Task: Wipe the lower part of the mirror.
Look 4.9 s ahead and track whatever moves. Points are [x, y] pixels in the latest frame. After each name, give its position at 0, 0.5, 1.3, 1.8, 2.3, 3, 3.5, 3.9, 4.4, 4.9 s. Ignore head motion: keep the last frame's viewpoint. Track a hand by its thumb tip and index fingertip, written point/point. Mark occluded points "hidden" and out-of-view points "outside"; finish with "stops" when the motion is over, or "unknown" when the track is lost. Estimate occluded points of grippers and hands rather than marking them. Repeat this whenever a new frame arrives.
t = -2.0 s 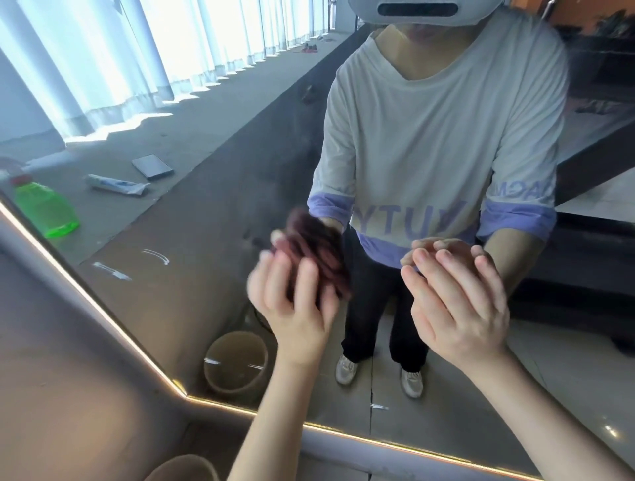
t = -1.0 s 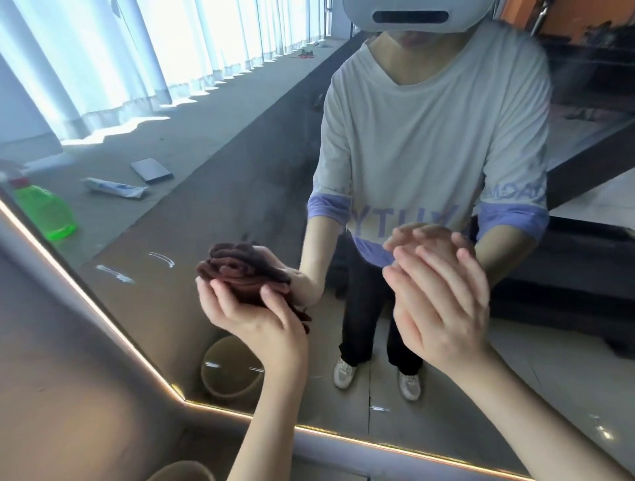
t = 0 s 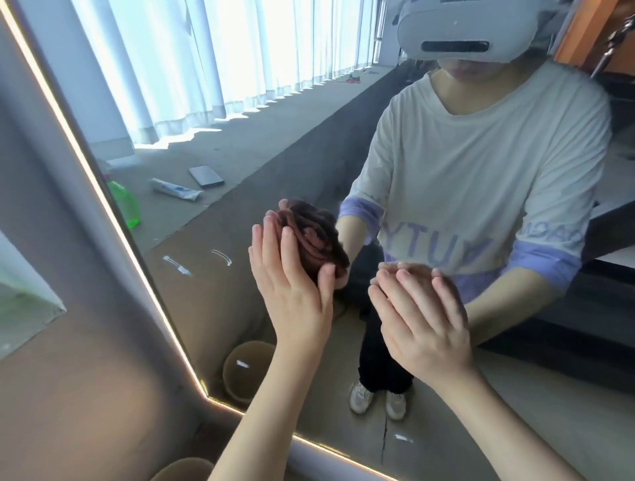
dark red cloth: [306, 246] [272, 254] [220, 258] [203, 260] [181, 265] [214, 265] [213, 246] [226, 253] [226, 280] [184, 262]
left hand: [322, 254]/[287, 223] [288, 261]/[256, 234] [230, 267]/[202, 243] [213, 268]/[187, 243] [189, 268]/[153, 254] [223, 274]/[197, 246] [220, 252]/[193, 227] [231, 264]/[217, 237] [234, 282]/[214, 261] [183, 258]/[158, 242]
right hand: [387, 297]/[374, 274] [355, 243]/[340, 218] [292, 241]/[276, 217] [292, 243]/[278, 215] [295, 243]/[278, 217] [295, 242]/[279, 218] [294, 241]/[278, 219] [296, 243]/[280, 219] stops

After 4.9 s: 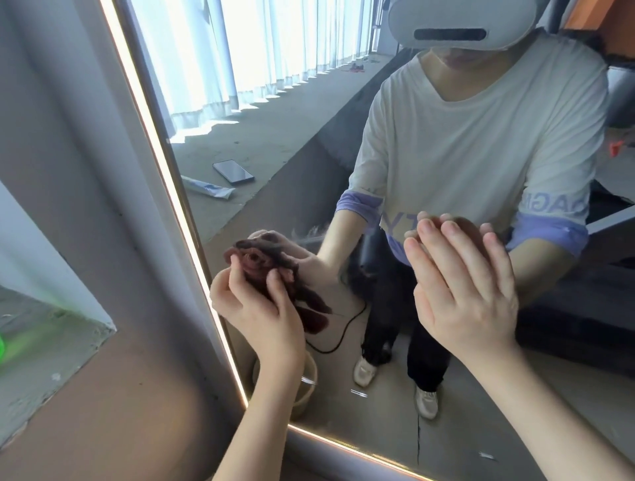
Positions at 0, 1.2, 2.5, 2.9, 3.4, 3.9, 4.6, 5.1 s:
dark red cloth: [268, 277] [315, 290] [281, 215] [293, 250] [282, 291] [306, 323] [298, 328] [306, 340]
left hand: [269, 273]/[236, 254] [320, 290]/[303, 265] [285, 220]/[247, 190] [298, 255]/[266, 227] [289, 291]/[258, 267] [311, 327]/[289, 304] [301, 335]/[279, 311] [306, 352]/[293, 325]
right hand: [429, 261]/[415, 231] [427, 263]/[416, 234] [424, 264]/[412, 236] [425, 266]/[410, 238] [426, 264]/[412, 238] [424, 265]/[411, 239] [405, 304]/[386, 282] [419, 358]/[401, 334]

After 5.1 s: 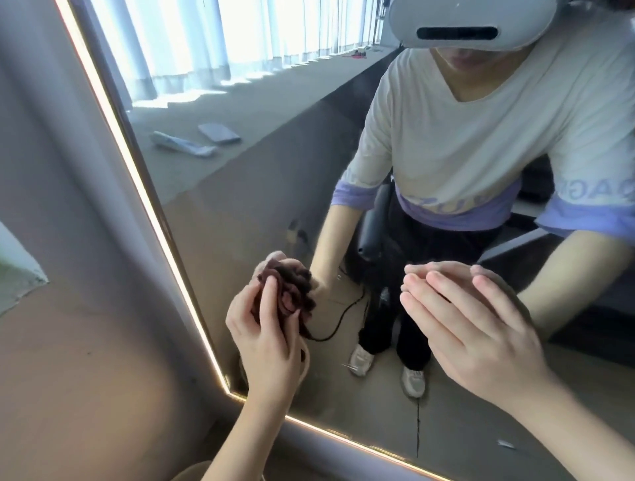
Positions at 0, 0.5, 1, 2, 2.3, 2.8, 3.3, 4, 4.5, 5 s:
dark red cloth: [284, 295] [262, 293] [259, 297] [348, 281] [373, 316] [413, 292] [423, 326] [466, 276] [504, 327] [477, 335]
left hand: [284, 310]/[267, 274] [269, 303]/[241, 271] [264, 305]/[235, 277] [350, 286]/[342, 261] [385, 320]/[403, 302] [424, 305]/[434, 284] [444, 338]/[465, 335] [467, 305]/[467, 290] [498, 335]/[519, 336] [451, 342]/[453, 315]
right hand: [428, 310]/[404, 279] [426, 309]/[406, 280] [423, 308]/[405, 281] [470, 342]/[446, 311] [486, 353]/[462, 322] [504, 362]/[479, 330] [531, 372]/[514, 339] [543, 383]/[519, 345] [543, 392]/[536, 358] [481, 348]/[499, 330]

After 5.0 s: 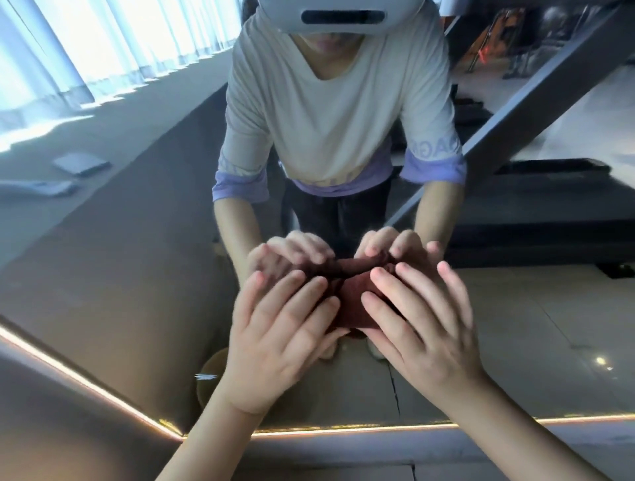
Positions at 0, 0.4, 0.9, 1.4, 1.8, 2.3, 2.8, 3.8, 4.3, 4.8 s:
dark red cloth: [352, 296] [336, 317] [396, 287] [359, 301] [403, 297] [458, 277] [404, 303] [454, 279] [420, 284] [477, 284]
left hand: [334, 311]/[323, 284] [285, 304]/[290, 260] [282, 301]/[288, 261] [309, 288]/[323, 243] [305, 285]/[318, 253] [310, 279]/[320, 251] [317, 277]/[328, 246] [336, 293]/[322, 257] stops
right hand: [364, 306]/[366, 284] [365, 307]/[340, 292] [430, 294]/[425, 263] [382, 318]/[371, 283] [443, 312]/[424, 278] [478, 317]/[496, 260] [440, 320]/[420, 292] [443, 317]/[477, 259] [437, 301]/[438, 272] [496, 307]/[502, 272]

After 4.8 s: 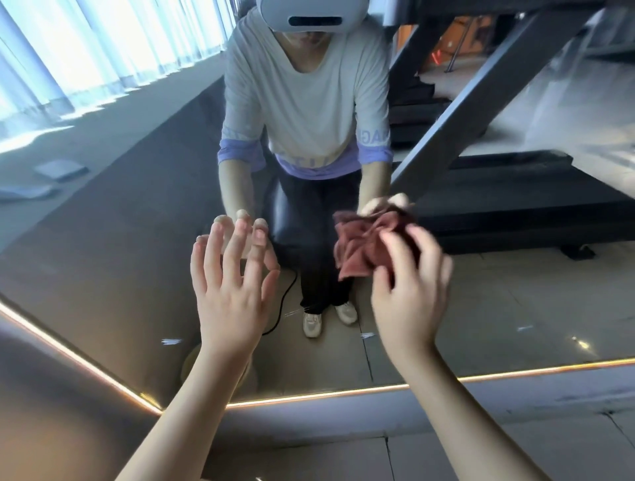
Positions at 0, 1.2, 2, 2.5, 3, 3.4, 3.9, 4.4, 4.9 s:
dark red cloth: [373, 244] [434, 216] [409, 240] [458, 221] [456, 225] [432, 247] [462, 248] [513, 229] [490, 244]
left hand: [268, 260]/[248, 227] [301, 241]/[289, 203] [330, 246]/[327, 205] [328, 247]/[326, 206] [362, 245]/[348, 200] [362, 247]/[350, 203] [362, 250]/[350, 202] [388, 249]/[395, 203] [413, 257]/[429, 215]
right hand: [390, 262]/[388, 233] [444, 246]/[460, 200] [432, 256]/[416, 226] [468, 241]/[472, 209] [465, 247]/[468, 224] [450, 263]/[445, 240] [484, 263]/[476, 243] [516, 252]/[527, 227] [505, 261]/[500, 236]

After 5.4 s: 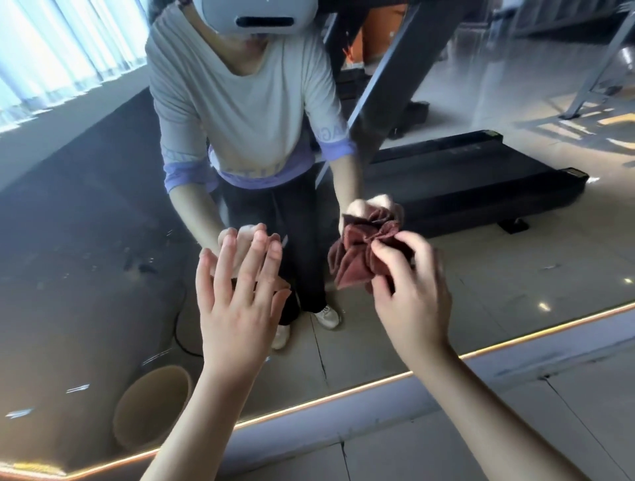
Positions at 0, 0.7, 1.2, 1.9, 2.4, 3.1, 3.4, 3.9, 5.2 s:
dark red cloth: [367, 253] [367, 264] [416, 242] [416, 244] [464, 225] [469, 227] [470, 227] [513, 212] [522, 213]
left hand: [277, 276]/[265, 237] [286, 281]/[265, 244] [345, 261]/[333, 220] [346, 260]/[333, 220] [368, 252]/[377, 211] [372, 251]/[373, 210] [390, 246]/[398, 205] [407, 236]/[418, 193] [432, 231]/[453, 187]
right hand: [386, 266]/[377, 241] [384, 281]/[380, 255] [437, 251]/[430, 227] [438, 255]/[429, 231] [477, 242]/[485, 215] [489, 239]/[490, 218] [493, 240]/[490, 217] [523, 229]/[533, 207] [540, 229]/[540, 203]

